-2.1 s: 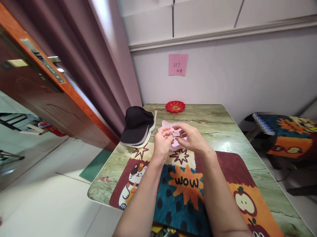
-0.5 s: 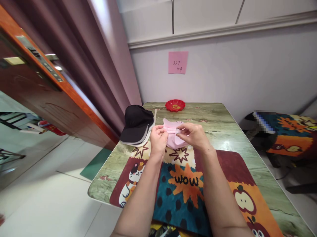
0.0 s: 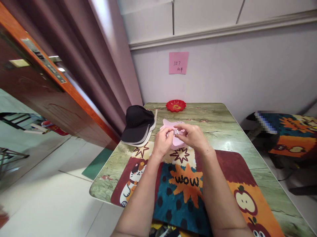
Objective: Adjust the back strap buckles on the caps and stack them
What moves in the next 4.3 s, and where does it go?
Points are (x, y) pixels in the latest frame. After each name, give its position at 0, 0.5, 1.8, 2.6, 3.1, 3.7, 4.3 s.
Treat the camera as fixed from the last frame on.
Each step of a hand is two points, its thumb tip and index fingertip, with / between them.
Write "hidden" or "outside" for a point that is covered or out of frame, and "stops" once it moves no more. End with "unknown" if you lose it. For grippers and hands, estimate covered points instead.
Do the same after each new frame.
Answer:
pink baseball cap: (175, 134) (174, 134) (177, 121) (173, 123) stops
left hand: (174, 134)/(175, 131) (172, 133)/(175, 135) (177, 122)/(178, 122) (176, 126)/(177, 122) (176, 127)/(178, 123) (173, 124)/(175, 121) (171, 122)/(171, 124)
right hand: (178, 134)/(174, 128) (180, 132)/(180, 135) (183, 123)/(182, 124) (179, 124)/(180, 127) (179, 124)/(180, 129) (177, 125)/(177, 119) (176, 126)/(176, 122)

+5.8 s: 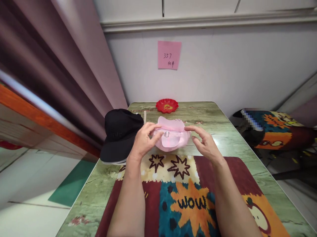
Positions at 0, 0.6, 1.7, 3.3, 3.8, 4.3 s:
pink baseball cap: (171, 135) (173, 137) (189, 143) hidden (226, 123) (221, 126)
left hand: (162, 133)/(163, 129) (154, 135)/(160, 131) (171, 136)/(171, 137) (171, 130)/(170, 130) (167, 127)/(165, 128) (163, 127)/(160, 127)
right hand: (194, 139)/(185, 131) (192, 139)/(187, 137) (203, 129)/(206, 128) unknown

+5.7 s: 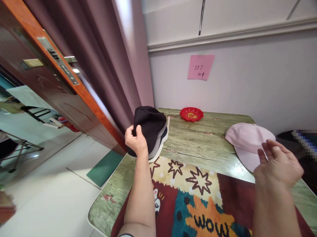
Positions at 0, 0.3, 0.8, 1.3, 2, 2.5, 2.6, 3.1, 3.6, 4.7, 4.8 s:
black baseball cap: (148, 128) (153, 119) (210, 131) (203, 130) (205, 139) (207, 140) (207, 140) (202, 145) (203, 146) (207, 146) (207, 147)
left hand: (137, 126)/(136, 128) (143, 123)/(140, 122) (194, 134)/(192, 132) (190, 142)/(191, 136) (199, 147)/(201, 138) (188, 150)/(201, 138) (187, 150)/(198, 140) (190, 139)/(190, 138) (193, 140)/(193, 139) (207, 142)/(207, 137) (206, 142)/(206, 136)
right hand: (270, 147)/(273, 143) (245, 138)/(242, 137) (239, 133)/(239, 138) (221, 141)/(222, 138) (210, 150)/(210, 150) (208, 148)/(215, 153) (207, 147)/(218, 154) (216, 140)/(216, 139) (212, 143)/(210, 145) (229, 134)/(221, 137) (228, 136)/(222, 138)

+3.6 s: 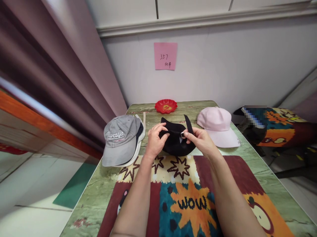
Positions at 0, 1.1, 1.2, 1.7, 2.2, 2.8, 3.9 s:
left hand: (167, 134)/(168, 132) (178, 133)/(178, 128) (178, 133)/(177, 128) (180, 134)/(177, 128) (180, 134)/(177, 128) (179, 138)/(178, 131) (181, 140)/(179, 133)
right hand: (183, 133)/(183, 135) (195, 122)/(190, 125) (194, 123)/(191, 126) (184, 129)/(185, 136) (181, 130)/(185, 140) (181, 135)/(185, 144) (180, 135)/(182, 140)

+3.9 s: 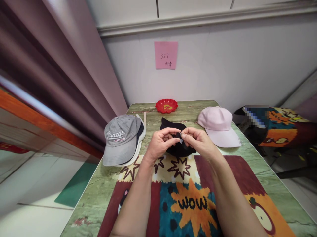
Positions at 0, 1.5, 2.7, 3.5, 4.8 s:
left hand: (181, 140)/(180, 133) (179, 138)/(177, 133) (174, 136)/(175, 130) (176, 145)/(177, 136) (181, 137)/(176, 133)
right hand: (181, 135)/(182, 140) (180, 141)/(177, 131) (181, 139)/(175, 133) (182, 136)/(174, 133) (186, 126)/(182, 132)

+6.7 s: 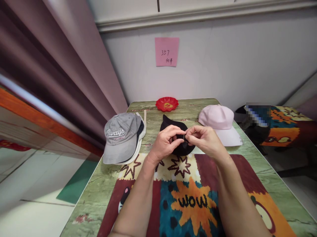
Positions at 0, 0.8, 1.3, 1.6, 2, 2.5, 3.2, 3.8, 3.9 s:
left hand: (183, 140)/(186, 135) (180, 138)/(185, 131) (180, 139)/(182, 133) (180, 138)/(180, 133) (176, 136)/(176, 132) (175, 132)/(173, 134) (170, 131)/(167, 134) (176, 135)/(177, 130) (175, 134)/(177, 132)
right hand: (185, 137)/(187, 139) (183, 132)/(185, 136) (184, 133)/(185, 137) (180, 130)/(184, 133) (176, 138)/(175, 127) (178, 134)/(177, 128) stops

